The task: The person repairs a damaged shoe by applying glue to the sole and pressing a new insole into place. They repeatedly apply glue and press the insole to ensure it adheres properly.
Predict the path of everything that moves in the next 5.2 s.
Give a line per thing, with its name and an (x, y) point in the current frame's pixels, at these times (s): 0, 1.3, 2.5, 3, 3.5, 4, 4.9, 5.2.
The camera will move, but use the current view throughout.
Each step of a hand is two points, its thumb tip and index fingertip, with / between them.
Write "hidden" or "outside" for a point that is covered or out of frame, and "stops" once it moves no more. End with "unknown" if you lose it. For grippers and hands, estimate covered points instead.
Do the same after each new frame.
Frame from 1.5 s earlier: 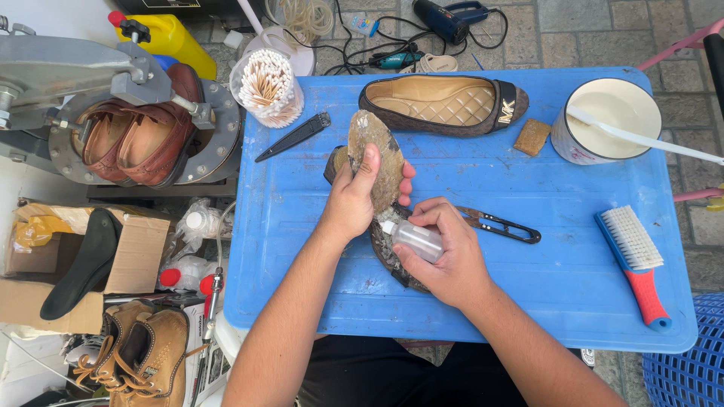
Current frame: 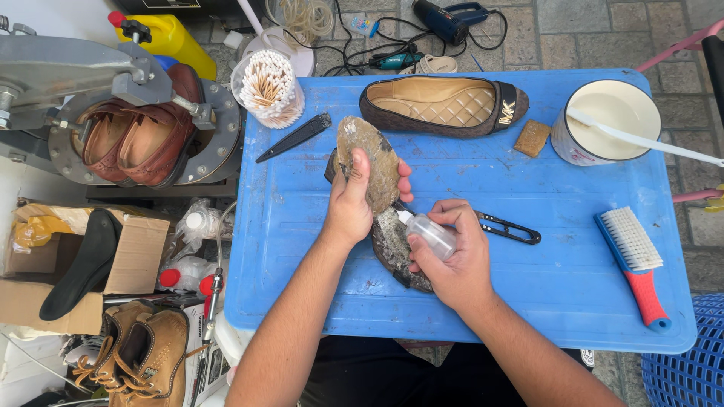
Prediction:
left hand: (353, 152)/(396, 163) (328, 156)/(379, 158) (326, 152)/(382, 160) (355, 145)/(398, 162) stops
right hand: (415, 237)/(433, 222) (409, 237)/(428, 219) (413, 235)/(424, 213) (401, 243)/(414, 213) (408, 236)/(421, 210) (409, 233)/(423, 209) (402, 240)/(414, 213) (400, 243)/(410, 214)

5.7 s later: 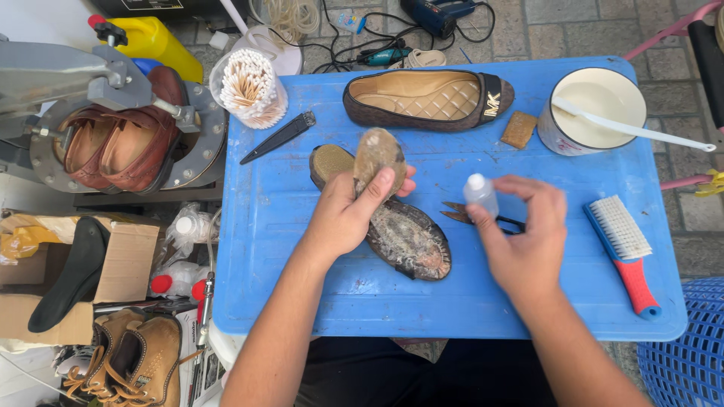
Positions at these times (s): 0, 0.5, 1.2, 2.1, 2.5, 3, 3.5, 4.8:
brown flat shoe with peeled-back tan sole: (381, 214) (375, 223) (382, 240) (385, 234) (385, 230) (385, 228) (381, 233) (367, 234)
small clear plastic glue bottle: (481, 197) (482, 175) stops
left hand: (391, 169)/(409, 172) (405, 227)/(378, 213) (378, 253)/(333, 220) (383, 238)/(379, 230) (387, 238)/(379, 230) (391, 238)/(380, 231) (398, 270)/(304, 206) (361, 254)/(327, 261)
right hand: (475, 207)/(501, 191) (480, 204)/(531, 187) (378, 246)/(375, 238) (382, 208)/(380, 196) (380, 195)/(382, 184) (378, 189)/(378, 177) (381, 249)/(372, 232) (369, 244)/(372, 195)

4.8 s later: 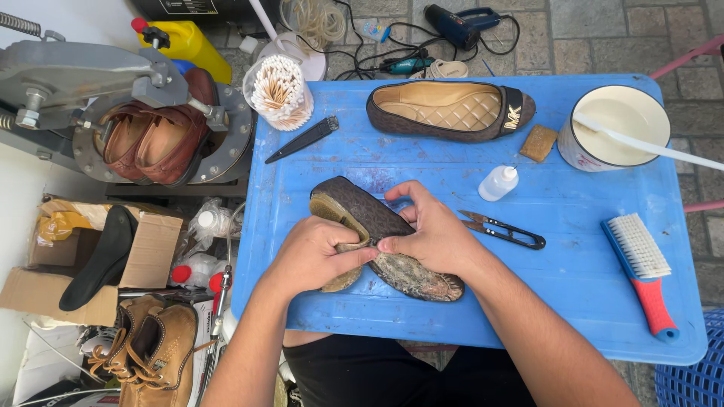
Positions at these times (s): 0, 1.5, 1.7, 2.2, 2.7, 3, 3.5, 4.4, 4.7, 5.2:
brown flat shoe with peeled-back tan sole: (379, 235) (379, 237) (381, 236) (388, 217) (388, 216) (390, 216) (393, 216) (403, 218) stops
small clear plastic glue bottle: (498, 183) (498, 183) (496, 177) (428, 231) (432, 244) (430, 244) (429, 245) (471, 163) (469, 168) (475, 170)
left hand: (373, 254)/(339, 259) (367, 251)/(342, 236) (369, 250)/(345, 234) (394, 239)/(359, 232) (388, 241)/(363, 232) (388, 240)/(362, 235) (387, 240)/(360, 236) (395, 235)/(364, 233) (397, 236)/(370, 235) (400, 240)/(380, 233)
right hand: (381, 244)/(385, 197) (484, 203)/(547, 156) (479, 191)/(507, 158) (418, 250)/(434, 205) (417, 256)/(432, 232) (415, 257)/(428, 235) (414, 257)/(427, 236) (469, 174)/(505, 125) (466, 181)/(505, 126) (403, 242)/(393, 207)

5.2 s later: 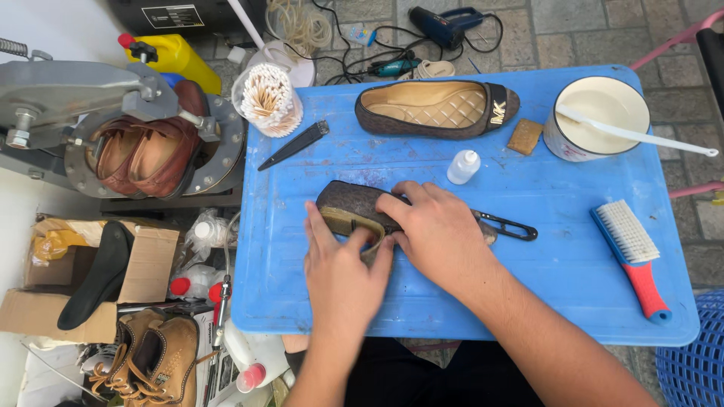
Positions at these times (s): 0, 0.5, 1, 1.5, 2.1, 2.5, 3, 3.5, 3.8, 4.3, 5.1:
brown flat shoe with peeled-back tan sole: (390, 220) (382, 223) (382, 225) (378, 228) (378, 227) (395, 237) (410, 244) (415, 234) (416, 228) (412, 227) (382, 214)
left hand: (391, 239)/(371, 233) (386, 238)/(367, 245) (377, 249)/(356, 255) (369, 248)/(344, 257) (366, 283)/(365, 258) (372, 277)/(357, 228) (406, 244)/(378, 208) (412, 240)/(381, 191) (411, 230)/(392, 208) (405, 226)/(394, 215) (376, 164)/(377, 185)
right hand: (394, 240)/(382, 207) (390, 236)/(388, 218) (388, 236)/(393, 221) (387, 236)/(393, 220) (389, 238)/(387, 206) (388, 259)/(374, 237) (402, 236)/(391, 222) (405, 218)/(397, 205) (407, 209)/(404, 201) (409, 215)/(407, 188) (378, 255)/(405, 174)

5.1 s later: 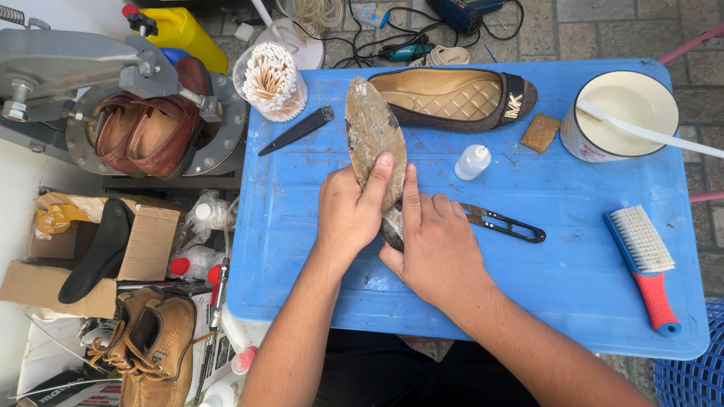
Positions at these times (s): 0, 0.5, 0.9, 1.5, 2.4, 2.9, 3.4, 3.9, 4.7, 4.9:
brown flat shoe with peeled-back tan sole: (390, 210) (388, 208) (393, 216) (398, 232) (399, 227) (395, 224) (393, 222) (392, 221) stops
small clear plastic glue bottle: (472, 163) (472, 163) (472, 163) (472, 163) (461, 223) (448, 232) (446, 230) (444, 232) (432, 243) (432, 242)
left hand: (387, 158)/(387, 179) (375, 148)/(395, 169) (392, 172)/(409, 182) (384, 200)/(391, 181) (378, 196)/(381, 175) (367, 193)/(375, 171) (356, 191)/(370, 170) (355, 191)/(371, 171) (355, 177)/(379, 164) (354, 177)/(378, 164)
right hand: (384, 251)/(416, 170) (389, 253)/(411, 193) (388, 259)/(410, 208) (455, 208)/(505, 179) (439, 234)/(460, 203) (429, 243)/(436, 212) (426, 242)/(432, 212) (427, 243)/(431, 213) (411, 256)/(430, 227) (411, 253)/(428, 223)

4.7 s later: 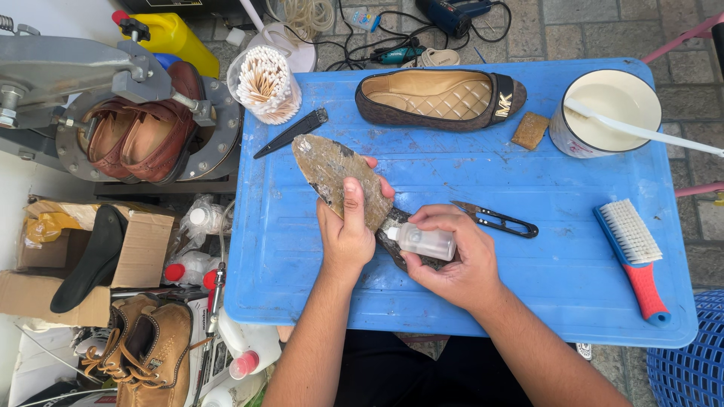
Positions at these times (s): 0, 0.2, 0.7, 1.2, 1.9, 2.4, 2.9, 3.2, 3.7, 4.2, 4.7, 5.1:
brown flat shoe with peeled-back tan sole: (384, 216) (384, 216) (383, 216) (382, 217) (383, 220) (384, 222) (397, 233) (397, 234) (387, 248) (377, 247) stops
small clear plastic glue bottle: (424, 241) (424, 240) (431, 235) (426, 239) (436, 230) (443, 230) (454, 159) stops
left hand: (347, 178)/(371, 164) (346, 178)/(370, 164) (343, 177)/(369, 164) (338, 178)/(365, 164) (339, 179)/(366, 164) (341, 181)/(366, 165) (380, 208)/(391, 189) (384, 213)/(391, 188) (354, 238)/(371, 199) (317, 228)/(355, 195) (298, 214)/(348, 192) (291, 209)/(345, 190)
right hand: (404, 254)/(422, 225) (404, 252)/(420, 222) (407, 248)/(424, 217) (403, 254)/(419, 221) (414, 238)/(434, 212) (421, 239)/(442, 213) (445, 172)/(480, 129) (453, 195)/(487, 161) (391, 236)/(386, 222) (386, 242)/(383, 226) stops

